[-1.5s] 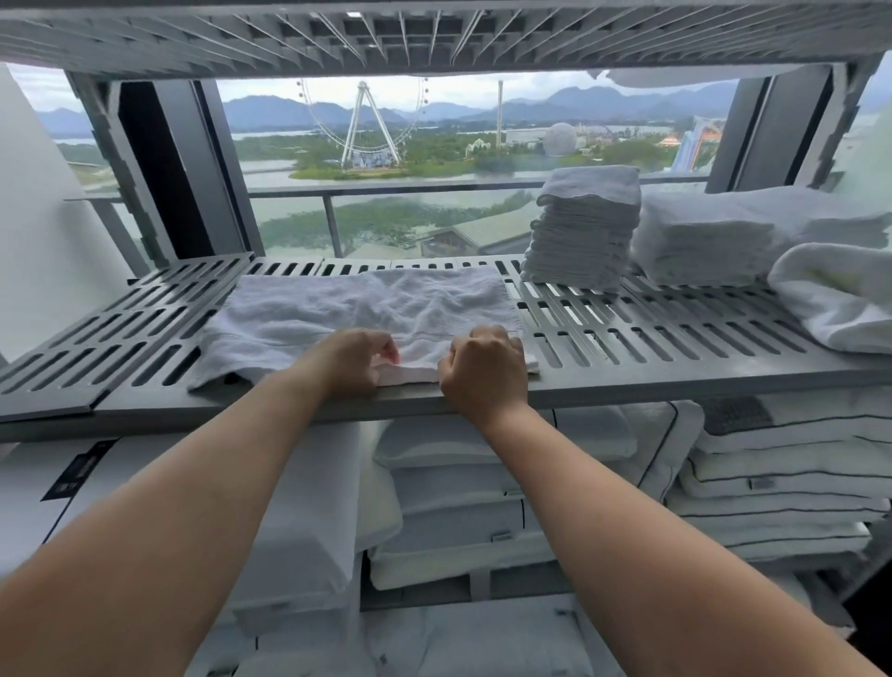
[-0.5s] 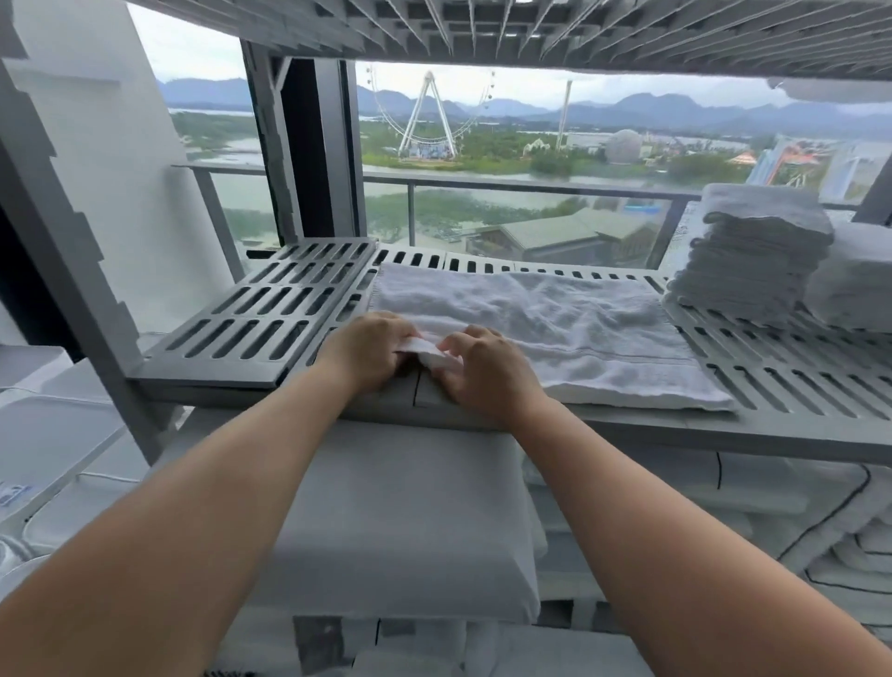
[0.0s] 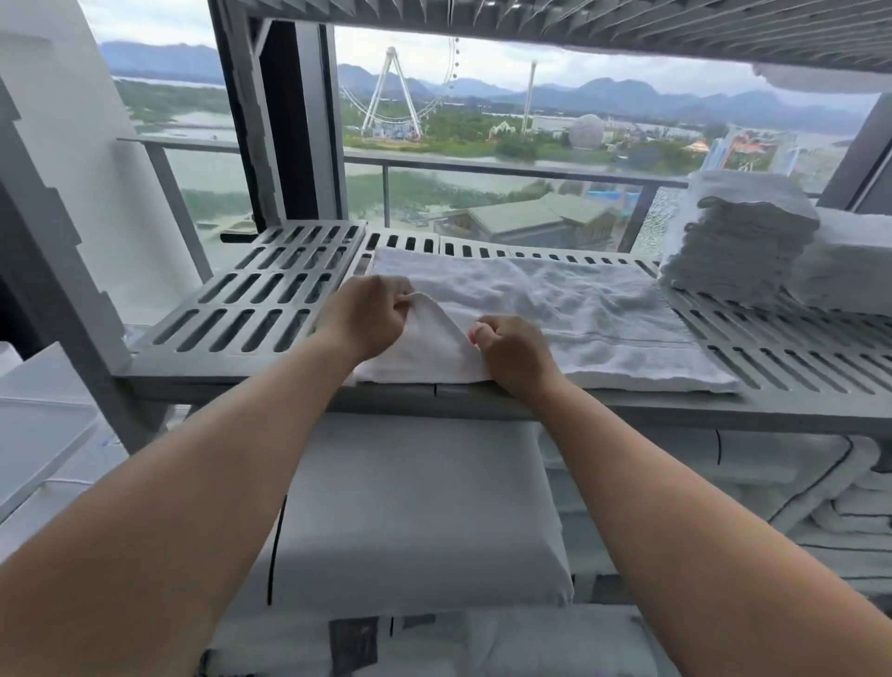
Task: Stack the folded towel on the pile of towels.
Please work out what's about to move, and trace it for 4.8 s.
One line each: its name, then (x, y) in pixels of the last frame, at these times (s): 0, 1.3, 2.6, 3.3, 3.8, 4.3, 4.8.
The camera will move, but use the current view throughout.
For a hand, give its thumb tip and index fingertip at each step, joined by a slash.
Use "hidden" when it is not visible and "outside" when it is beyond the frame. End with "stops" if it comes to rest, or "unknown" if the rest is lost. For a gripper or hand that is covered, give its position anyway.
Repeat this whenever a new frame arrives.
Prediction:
white towel with woven band: (537, 315) (539, 320) (525, 312) (513, 334) (515, 343) (517, 333) (517, 341)
left hand: (396, 299)/(407, 308) (425, 382)/(403, 361) (478, 321)/(472, 305) (469, 246)/(453, 242) (453, 265)/(457, 265) (462, 239)/(465, 231) (468, 249)/(453, 260)
right hand: (481, 331)/(484, 356) (478, 365)/(487, 362) (488, 334)/(519, 360) (568, 256)/(555, 255) (567, 273)/(555, 274) (574, 252)/(568, 247) (578, 259)/(576, 259)

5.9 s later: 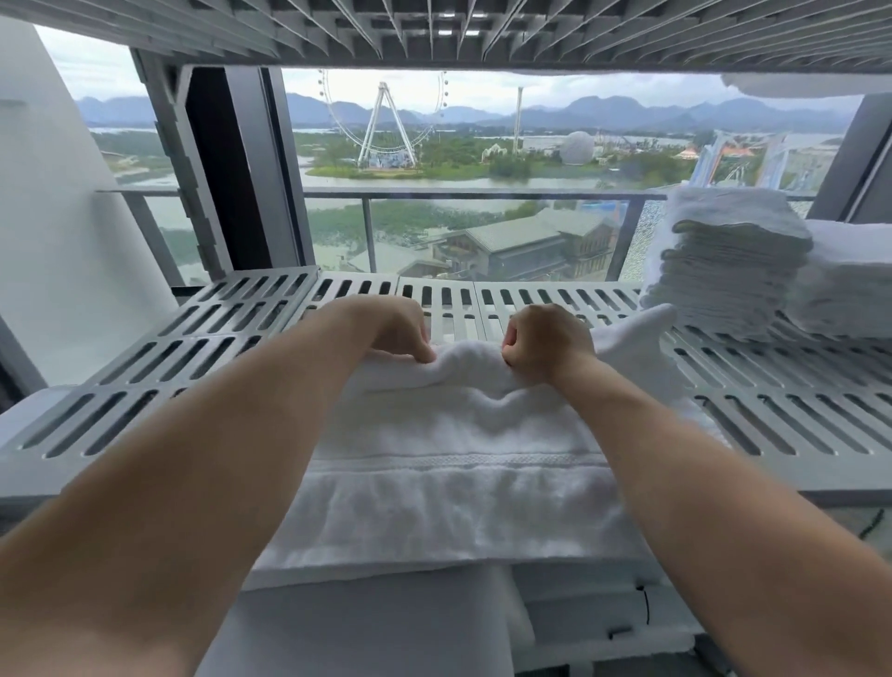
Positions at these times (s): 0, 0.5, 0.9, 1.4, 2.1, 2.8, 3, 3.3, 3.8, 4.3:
white towel with woven band: (467, 440) (458, 434) (461, 438) (448, 420) (479, 391) (475, 390) (470, 388) (472, 372) (467, 354) (479, 398)
left hand: (431, 361)/(422, 359) (435, 304)/(428, 299) (427, 351)/(415, 329) (420, 281)/(412, 276) (388, 243)/(400, 246) (432, 289)/(415, 288) (419, 293)/(409, 294) (391, 299)/(398, 286) (384, 268)/(394, 264) (375, 255)/(382, 259)
right hand: (515, 343)/(511, 346) (530, 331)/(534, 330) (511, 353)/(489, 324) (512, 308)/(508, 312) (569, 250)/(566, 247) (514, 300)/(528, 293) (520, 300)/(519, 291) (541, 297)/(528, 287) (537, 291)/(528, 291) (566, 280)/(562, 275)

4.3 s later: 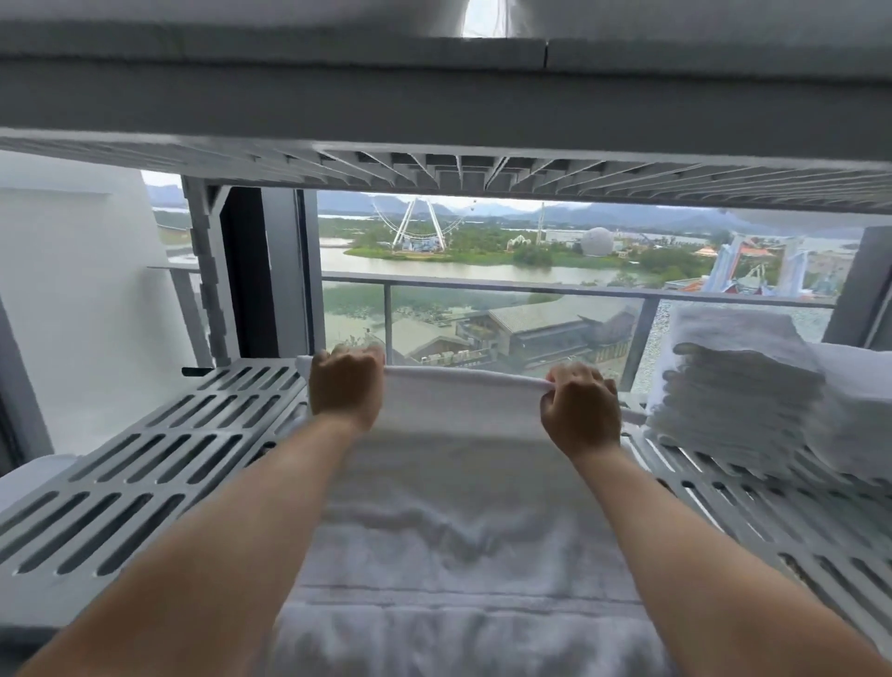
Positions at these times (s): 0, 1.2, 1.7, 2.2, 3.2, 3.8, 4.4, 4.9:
white towel with woven band: (460, 523) (467, 570) (461, 566) (463, 566) (463, 575) (481, 605) (490, 613) (483, 535)
left hand: (364, 362)/(372, 365) (349, 486)/(362, 497) (427, 440)/(411, 447) (441, 482)/(426, 442) (432, 602)/(419, 588) outside/(415, 662) outside/(369, 673) (369, 509)/(379, 482)
right hand: (560, 397)/(556, 390) (598, 490)/(575, 494) (507, 445)/(506, 437) (477, 461)/(503, 435) (527, 579)/(523, 577) outside/(549, 670) outside/(596, 656) (603, 540)/(580, 498)

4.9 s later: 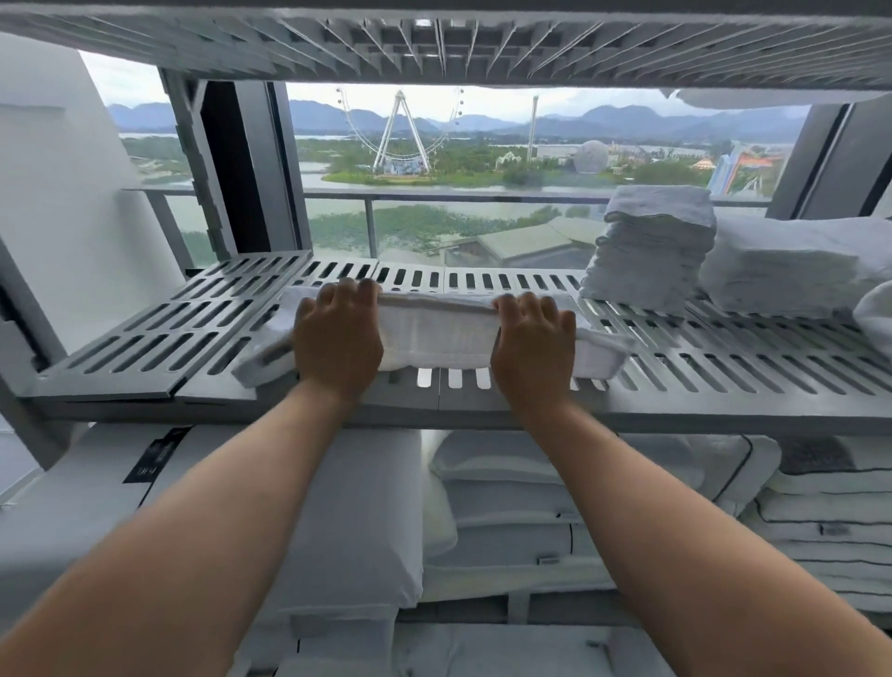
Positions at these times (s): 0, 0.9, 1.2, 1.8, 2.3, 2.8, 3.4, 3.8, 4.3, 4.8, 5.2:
white towel with woven band: (436, 332) (432, 319) (433, 322) (421, 322) (426, 322) (430, 321) (439, 325) (441, 326) (439, 323) (385, 319) (333, 322)
left hand: (354, 314)/(361, 300) (387, 270)/(385, 274) (395, 281)/(399, 271) (471, 319)/(469, 296) (472, 320)/(469, 296) (476, 322)/(473, 299) (487, 328)/(483, 304) (490, 329)/(485, 305) (441, 311)/(433, 300) (355, 288)/(355, 289) (299, 266)/(323, 286)
right hand: (520, 332)/(506, 308) (476, 285)/(480, 291) (476, 288)/(483, 284) (509, 295)/(510, 298) (543, 307)/(580, 316) (552, 300)/(569, 310) (564, 308)/(588, 317) (572, 298)/(587, 317) (530, 237)/(531, 256) (398, 220)/(410, 243) (326, 258)/(347, 275)

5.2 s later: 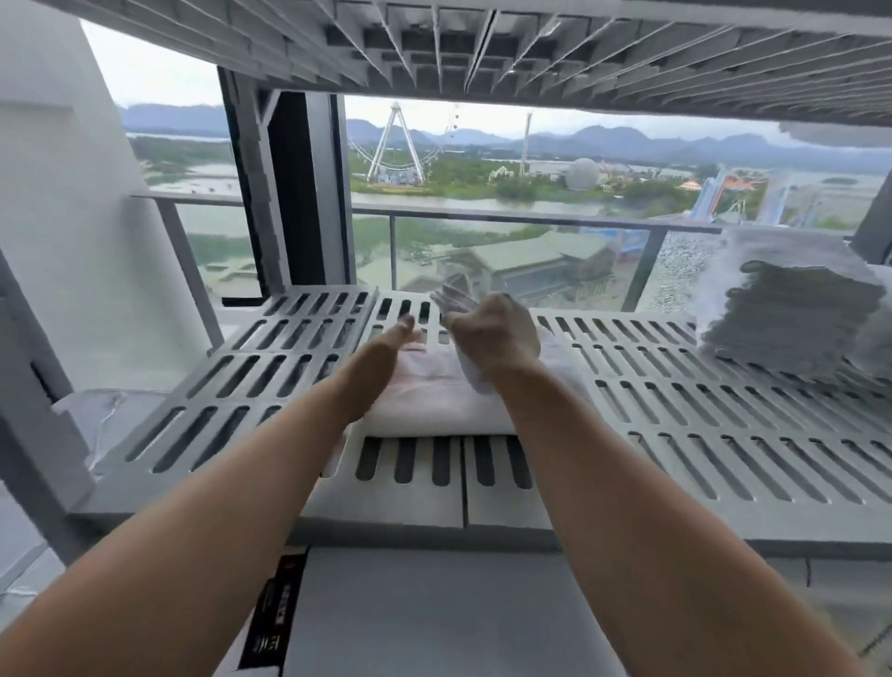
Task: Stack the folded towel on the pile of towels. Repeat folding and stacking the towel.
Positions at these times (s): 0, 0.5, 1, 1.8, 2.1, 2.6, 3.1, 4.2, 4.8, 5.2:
white towel with woven band: (453, 391) (456, 383) (471, 375) (497, 375) (511, 381) (518, 361) (680, 349) outside outside (864, 253)
left hand: (416, 322)/(432, 342) (398, 288)/(404, 297) (408, 331)/(414, 322) (459, 360)/(476, 319) (485, 393)/(492, 347) (495, 389)/(495, 328) (713, 403)/(704, 323) outside outside outside
right hand: (450, 314)/(472, 334) (432, 359)/(426, 370) (425, 376)/(433, 381) (527, 364)/(526, 389) (532, 384)/(541, 369) (531, 404)/(549, 335) (763, 412)/(784, 327) outside outside outside

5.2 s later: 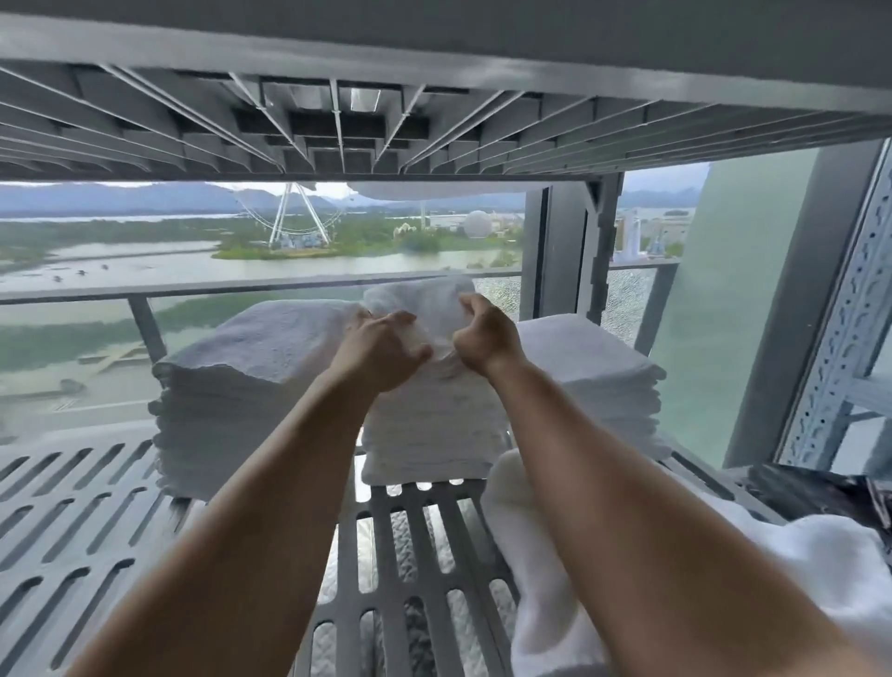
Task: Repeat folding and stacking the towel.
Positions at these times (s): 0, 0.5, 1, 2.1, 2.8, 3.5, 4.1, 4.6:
white towel with label: (711, 572) (711, 572) (711, 572) (568, 569) outside outside outside outside
left hand: (430, 348)/(409, 314) (428, 350)/(411, 332) (417, 357)/(416, 348) (481, 495)/(491, 483) outside outside outside outside
right hand: (467, 335)/(465, 299) (467, 342)/(471, 324) (475, 346)/(487, 334) (594, 483)/(601, 491) (54, 559)/(121, 566) outside outside outside

